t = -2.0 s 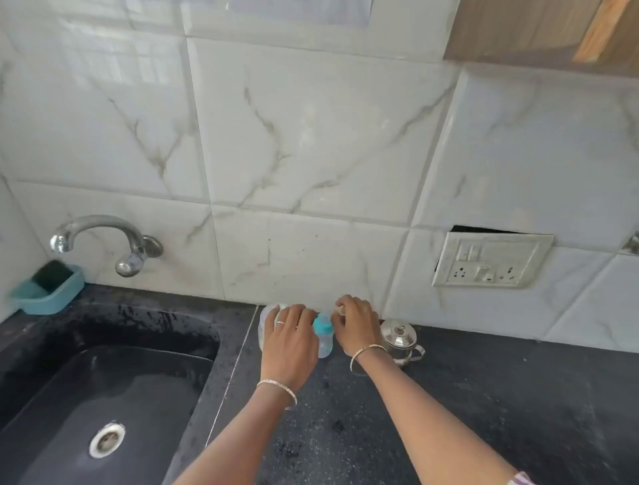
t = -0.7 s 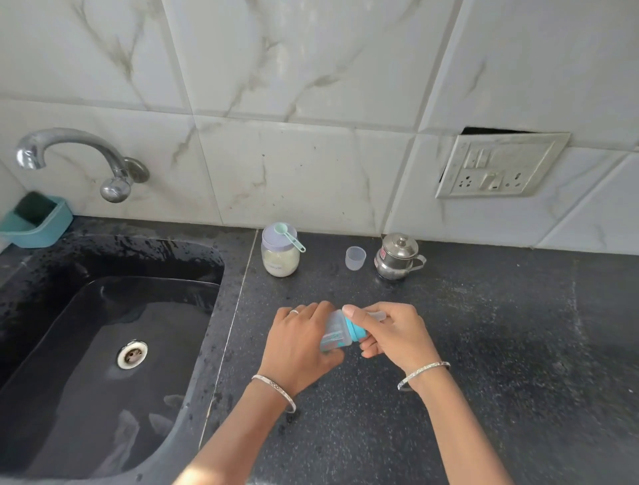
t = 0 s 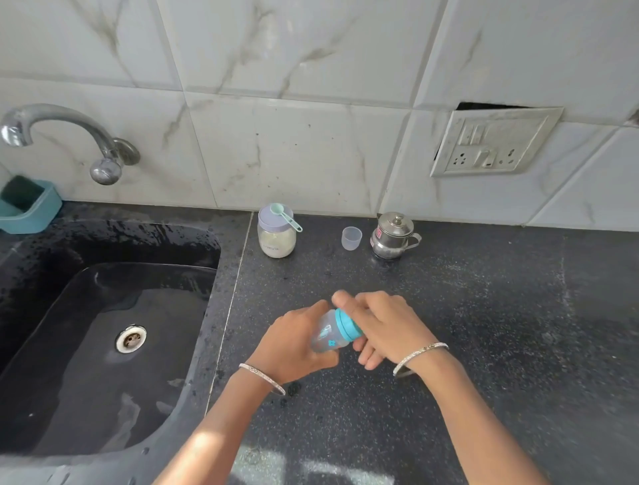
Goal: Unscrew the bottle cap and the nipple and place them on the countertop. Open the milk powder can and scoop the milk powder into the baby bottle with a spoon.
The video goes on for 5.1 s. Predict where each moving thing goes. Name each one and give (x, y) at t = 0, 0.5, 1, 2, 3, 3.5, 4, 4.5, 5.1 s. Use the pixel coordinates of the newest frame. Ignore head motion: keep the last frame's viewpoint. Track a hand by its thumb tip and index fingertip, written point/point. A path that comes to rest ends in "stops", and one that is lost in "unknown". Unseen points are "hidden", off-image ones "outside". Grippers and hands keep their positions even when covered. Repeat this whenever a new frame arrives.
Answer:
clear baby bottle: (326, 333) (318, 323) (314, 325) (323, 327) stops
teal bottle ring with nipple: (347, 324) (377, 304) (373, 319) (365, 332) stops
clear milk powder jar: (277, 238) (277, 238) (277, 238) (277, 238) (278, 230) (277, 238) (281, 283) (283, 295) (296, 307)
lavender jar lid: (276, 217) (276, 217) (276, 217) (276, 217) (275, 212) (276, 222) (290, 262) (299, 285) (307, 279)
mint green measuring scoop: (285, 216) (285, 216) (285, 216) (285, 216) (282, 209) (312, 207) (309, 233) (307, 254) (313, 251)
left hand: (335, 354)/(330, 325) (337, 339)/(323, 312) (339, 338)/(319, 316) (347, 346)/(323, 301) (297, 238)/(274, 210) (300, 247)/(277, 213) (302, 298)/(281, 247) (309, 325)/(294, 261) (336, 327)/(306, 261)
right hand: (333, 292)/(344, 317) (363, 309)/(383, 298) (356, 328)/(375, 308) (347, 351)/(367, 304) (288, 218)/(299, 221) (322, 224)/(318, 217) (259, 267)/(301, 261) (276, 299)/(304, 280) (276, 271)/(315, 277)

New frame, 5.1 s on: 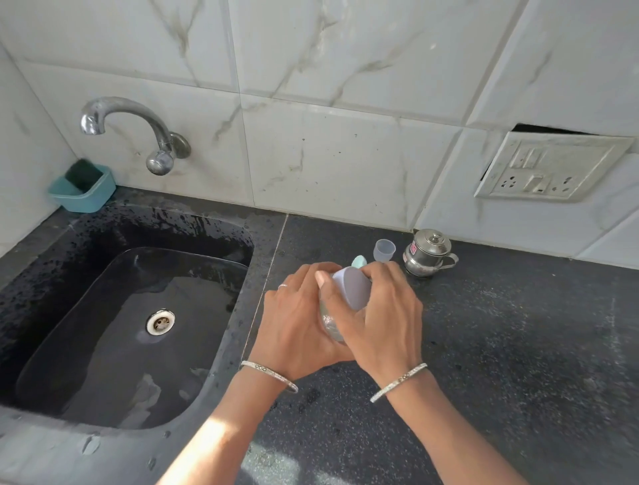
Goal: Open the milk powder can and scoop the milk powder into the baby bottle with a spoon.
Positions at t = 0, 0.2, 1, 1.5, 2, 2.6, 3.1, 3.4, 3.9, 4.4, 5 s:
clear milk powder jar: (332, 315) (328, 314) (323, 303) (328, 304) (323, 292) (316, 291) (321, 292) (326, 298) (336, 315) (342, 320) (337, 307)
lavender jar lid: (350, 290) (347, 290) (340, 289) (344, 289) (402, 255) (383, 297) stops
mint green measuring scoop: (359, 263) (350, 262) (353, 255) (357, 256) (404, 217) (396, 279) (405, 277) (391, 259) (355, 303) (354, 312) (360, 299)
left hand: (371, 341)/(344, 271) (367, 347)/(342, 273) (347, 339)/(341, 270) (350, 340)/(341, 267) (341, 329)/(331, 265) (341, 319)/(320, 266) (348, 321)/(326, 267) (349, 329)/(330, 269) (360, 351)/(347, 279) (366, 360)/(353, 283) (356, 342)/(341, 274)
right hand: (319, 278)/(352, 287) (321, 281)/(352, 286) (320, 321)/(338, 270) (315, 303)/(339, 268) (386, 276)/(397, 233) (371, 320)/(389, 290) (392, 302)/(400, 285) (412, 275)/(410, 262) (355, 307)/(356, 303) (350, 316)/(353, 312) (383, 302)/(388, 295)

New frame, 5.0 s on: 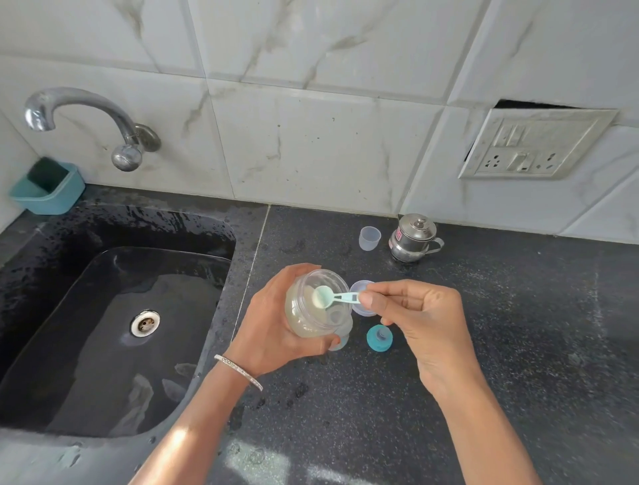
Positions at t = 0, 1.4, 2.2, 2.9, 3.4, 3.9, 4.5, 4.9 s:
clear milk powder jar: (316, 304) (305, 296) (285, 301) (287, 301) (287, 304) (288, 305) (292, 295) (306, 293)
lavender jar lid: (363, 297) (363, 297) (363, 297) (363, 297) (363, 297) (365, 296) (358, 242) (332, 250)
mint green measuring scoop: (336, 297) (356, 286) (350, 316) (350, 321) (404, 312) (398, 303) (387, 288) (378, 274)
left hand: (339, 338)/(320, 269) (330, 330)/(309, 267) (315, 329)/(287, 276) (315, 329)/(288, 276) (317, 335)/(291, 281) (320, 334)/(292, 280) (322, 324)/(295, 270) (341, 319)/(308, 255)
right hand: (363, 297)/(369, 288) (386, 288)/(389, 278) (365, 328)/(369, 326) (372, 337)/(371, 335) (420, 296)/(412, 296) (356, 298)/(373, 270) (343, 259)/(366, 228) (327, 275)/(344, 236)

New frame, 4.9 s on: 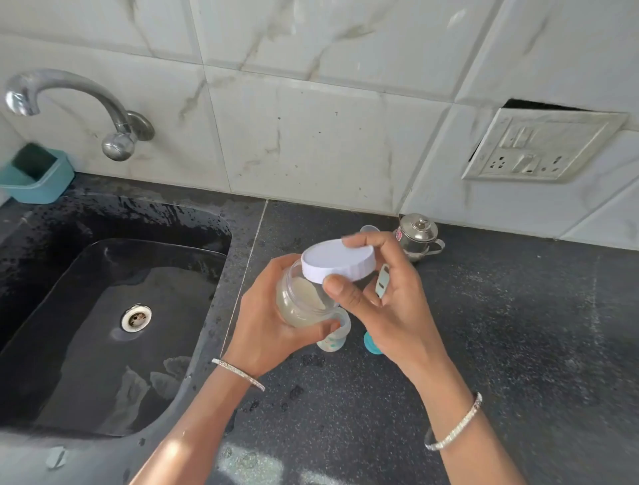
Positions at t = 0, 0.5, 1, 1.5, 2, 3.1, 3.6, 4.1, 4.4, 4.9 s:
clear milk powder jar: (305, 297) (325, 314) (328, 319) (310, 309) (318, 296) (317, 282) (315, 282) (304, 264) (301, 262) (306, 235)
lavender jar lid: (338, 261) (351, 302) (356, 313) (333, 300) (335, 283) (334, 271) (332, 274) (318, 250) (310, 246) (307, 221)
mint green measuring scoop: (382, 282) hidden hidden hidden hidden hidden hidden (401, 246) (391, 240) (328, 204)
left hand: (340, 325)/(308, 257) (361, 349)/(341, 273) (365, 361)/(345, 273) (343, 350)/(331, 262) (347, 335)/(336, 248) (339, 317)/(336, 238) (331, 316)/(337, 246) (330, 293)/(317, 225) (327, 282)/(309, 230) (325, 247)/(305, 208)
right hand: (329, 282)/(347, 240) (340, 344)/(348, 271) (357, 354)/(340, 277) (325, 346)/(323, 265) (312, 281)/(361, 273) (319, 303)/(328, 241) (302, 284)/(335, 250) (396, 240)/(382, 212) (395, 233)/(392, 222) (338, 210)/(341, 206)

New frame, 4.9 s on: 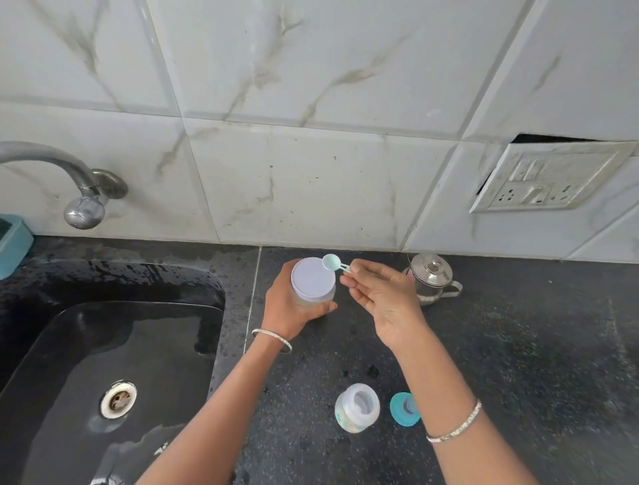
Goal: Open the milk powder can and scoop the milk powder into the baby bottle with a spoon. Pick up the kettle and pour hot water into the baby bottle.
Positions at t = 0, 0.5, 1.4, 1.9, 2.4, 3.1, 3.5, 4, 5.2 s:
clear baby bottle: (356, 408) (356, 408) (356, 408) (356, 408) (353, 400) (324, 347) (330, 343) (347, 346) (351, 371)
clear milk powder jar: (313, 293) (305, 279) (301, 286) stops
lavender jar lid: (313, 279) (304, 265) stops
mint green measuring scoop: (338, 265) (312, 261) (316, 266) stops
small steel kettle: (428, 278) (428, 278) (428, 278) (428, 278) (428, 278) (425, 281) (429, 283) (456, 290) (464, 370)
left hand: (337, 307)/(309, 264) (328, 287)/(300, 254) (315, 321)/(271, 277) (310, 400)/(322, 362) (379, 425)/(365, 380) (349, 363)/(338, 333) (356, 356)/(344, 328) (379, 362)/(360, 327) (388, 404)/(343, 348)
right hand: (349, 268)/(352, 264) (324, 263)/(329, 265) (353, 265)/(353, 275) (455, 334)/(452, 339) (458, 371)/(457, 378) (449, 275)/(445, 289) (449, 283)/(447, 296) (490, 283)/(498, 299) (532, 358)/(526, 363)

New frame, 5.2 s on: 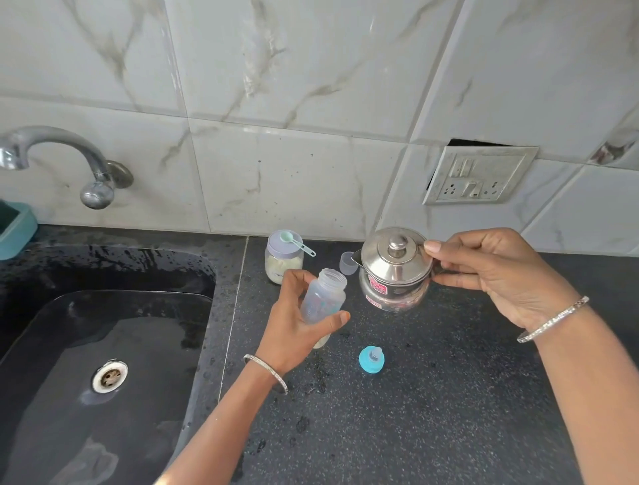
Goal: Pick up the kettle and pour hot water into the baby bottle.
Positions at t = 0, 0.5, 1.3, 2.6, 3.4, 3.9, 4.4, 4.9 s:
small steel kettle: (394, 270) (393, 271) (398, 265) (387, 262) (393, 263) (399, 260) (400, 251) (395, 253)
left hand: (348, 316)/(316, 284) (337, 317)/(339, 284) (343, 308)/(338, 276) (339, 307)/(333, 268) (341, 304)/(338, 269) (340, 304)/(342, 270) (340, 307)/(342, 273) (341, 310)/(344, 275)
right hand: (431, 251)/(433, 263) (423, 249)/(424, 258) (422, 239)/(424, 248) (399, 233)/(405, 239) (405, 235)/(411, 241) (411, 230)/(416, 236) (406, 220)/(414, 224) (397, 224)/(409, 229)

